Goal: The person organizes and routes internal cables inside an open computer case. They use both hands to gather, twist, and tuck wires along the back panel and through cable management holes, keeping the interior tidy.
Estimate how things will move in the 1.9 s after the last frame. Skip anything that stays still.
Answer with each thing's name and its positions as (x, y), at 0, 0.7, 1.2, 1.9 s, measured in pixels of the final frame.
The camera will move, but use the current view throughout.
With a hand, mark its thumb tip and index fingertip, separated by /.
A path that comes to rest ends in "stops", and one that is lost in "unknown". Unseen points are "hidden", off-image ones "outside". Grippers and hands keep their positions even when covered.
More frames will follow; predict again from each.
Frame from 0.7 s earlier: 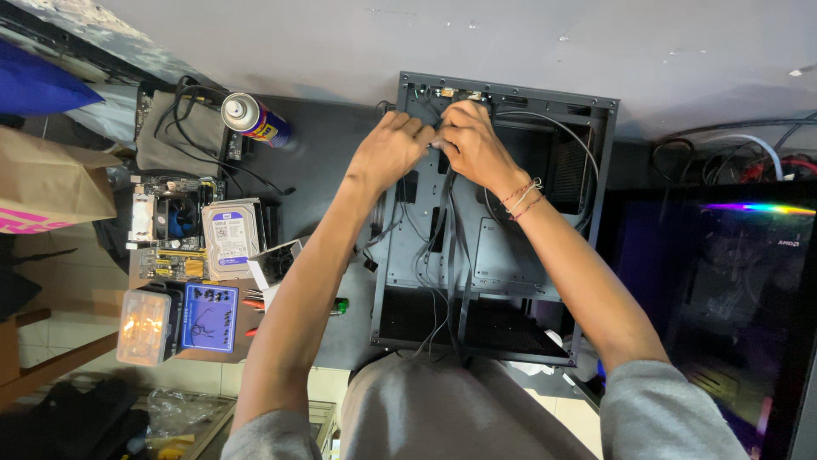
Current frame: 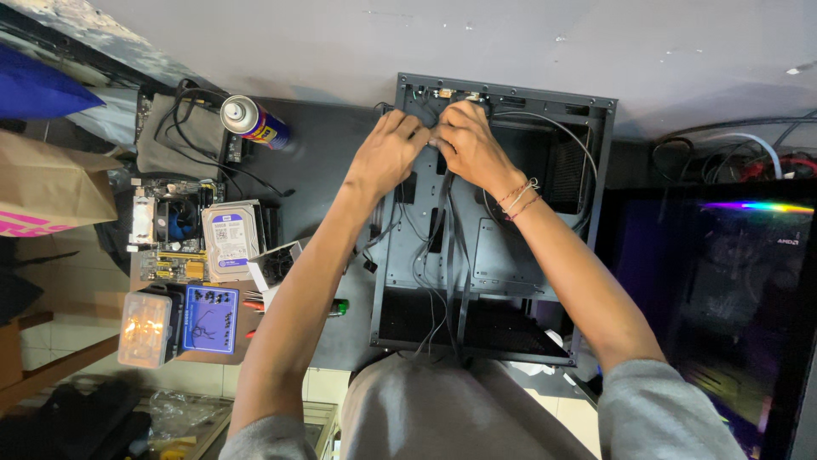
left hand: (410, 147)/(418, 141) (424, 147)/(416, 142) (420, 136)/(409, 134) (419, 132)/(414, 130)

